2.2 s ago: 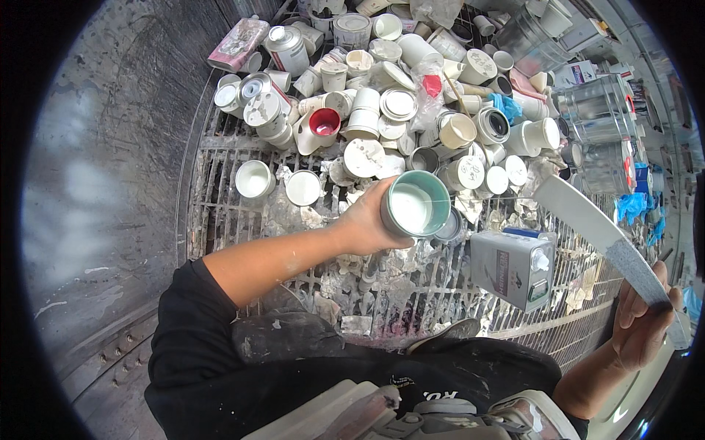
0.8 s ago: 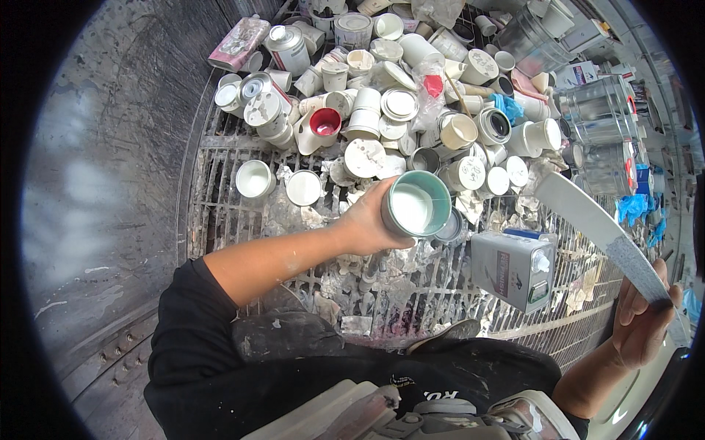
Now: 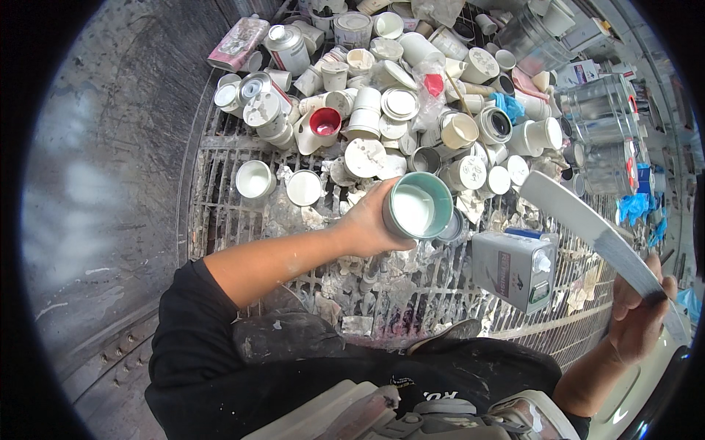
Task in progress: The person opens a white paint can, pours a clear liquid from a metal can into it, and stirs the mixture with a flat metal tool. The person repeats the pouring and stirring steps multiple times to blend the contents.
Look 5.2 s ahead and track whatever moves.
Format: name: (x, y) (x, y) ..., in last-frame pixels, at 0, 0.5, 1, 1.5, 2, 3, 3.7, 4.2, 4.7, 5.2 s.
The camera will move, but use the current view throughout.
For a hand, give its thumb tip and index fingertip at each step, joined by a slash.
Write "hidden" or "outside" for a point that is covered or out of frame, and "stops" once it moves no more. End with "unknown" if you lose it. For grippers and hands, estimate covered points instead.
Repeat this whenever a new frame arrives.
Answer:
green-lined can of white paint: (419, 206) (426, 237) (401, 221) (393, 217) (407, 222) (420, 233) (422, 233) (421, 232) (414, 229) (423, 236)
flat metal stirring stick: (607, 240) (497, 217) (460, 167) (445, 158) (467, 169) (482, 189) (485, 187) (482, 186) (479, 178) (490, 193)
rectangular metal thinner can: (513, 269) (513, 269) (513, 269) (518, 265) (538, 272) (503, 286) (505, 287) (505, 281) (524, 255) (518, 248)
left hand: (412, 245)/(403, 180) (415, 273)/(422, 201) (397, 263)/(402, 194) (397, 261)/(401, 202) (404, 266)/(408, 194) (409, 271)/(414, 195) (409, 272)/(414, 196) (411, 270)/(415, 194) (405, 268)/(409, 192) (408, 274)/(416, 198)
right hand: (663, 312)/(655, 275) (490, 245)/(483, 217) (501, 317)/(513, 299) (496, 293)/(532, 285) (527, 308)/(571, 255) (526, 317)/(572, 221) (526, 317)/(571, 225) (518, 320)/(568, 230) (530, 272)/(558, 254) (519, 276)/(552, 271)

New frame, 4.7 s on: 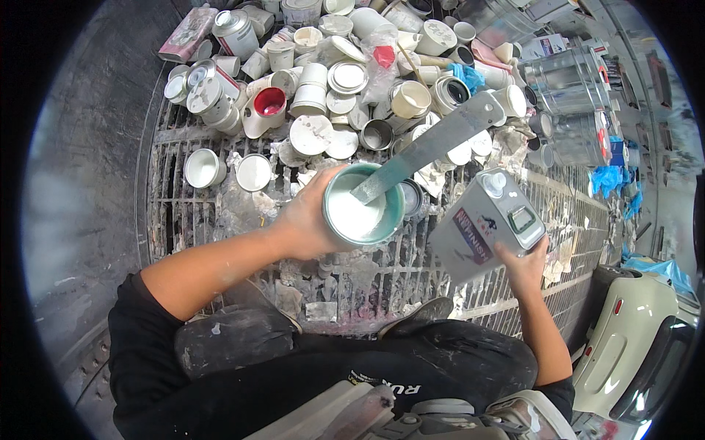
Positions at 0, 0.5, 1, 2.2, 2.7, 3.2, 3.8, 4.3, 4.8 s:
green-lined can of white paint: (363, 205) (374, 211) (389, 222) stops
flat metal stirring stick: (432, 145) (445, 161) (460, 184) (469, 243) (470, 223) (468, 246) (470, 244) (463, 225) (464, 238)
rectangular metal thinner can: (488, 225) (483, 220) (475, 207) stops
left hand: (358, 248)/(356, 165) (362, 253)/(364, 172) (371, 261)/(383, 182) stops
right hand: (499, 245)/(529, 225) (488, 250)/(524, 244) (464, 250)/(474, 187) (434, 234)/(425, 217) (439, 225)/(428, 204) (431, 240)/(420, 226) (432, 235)/(424, 221) (441, 223)/(433, 205) (433, 239)/(424, 222)

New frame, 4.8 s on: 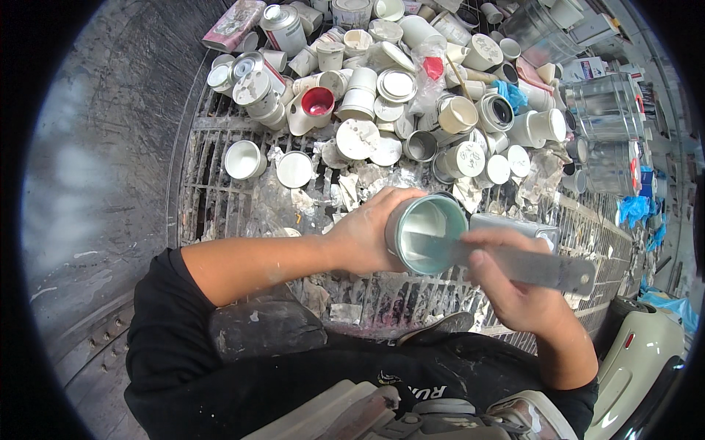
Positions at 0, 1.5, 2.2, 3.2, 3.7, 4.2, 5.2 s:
flat metal stirring stick: (502, 261) (508, 281) (505, 279) (513, 258) (504, 274) (507, 262) (502, 256)
right hand: (474, 258)/(468, 241) (471, 267)/(463, 252) (474, 270)/(463, 256) (479, 251)/(476, 233) (473, 263)/(467, 246) (475, 253)/(469, 238) (469, 254)/(463, 236)

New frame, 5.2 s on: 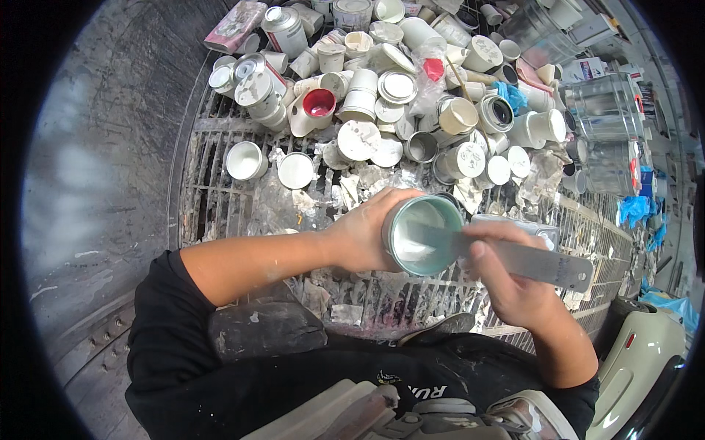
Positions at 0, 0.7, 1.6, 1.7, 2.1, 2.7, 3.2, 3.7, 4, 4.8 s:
green-lined can of white paint: (424, 234) (416, 206) (406, 181) (406, 182) (405, 183) (406, 182) (406, 183) (407, 184) (407, 187) (408, 191)
flat metal stirring stick: (502, 255) (522, 231) (639, 224) (641, 224) (642, 222) (631, 223) (621, 219) (597, 214) (565, 219) (523, 216)
left hand: (406, 270)/(424, 192) (402, 249)/(409, 170) (399, 228)/(396, 160) (399, 229)/(396, 160) (398, 229)/(395, 160) stops
right hand: (470, 253)/(464, 236) (532, 242)/(521, 214) unknown

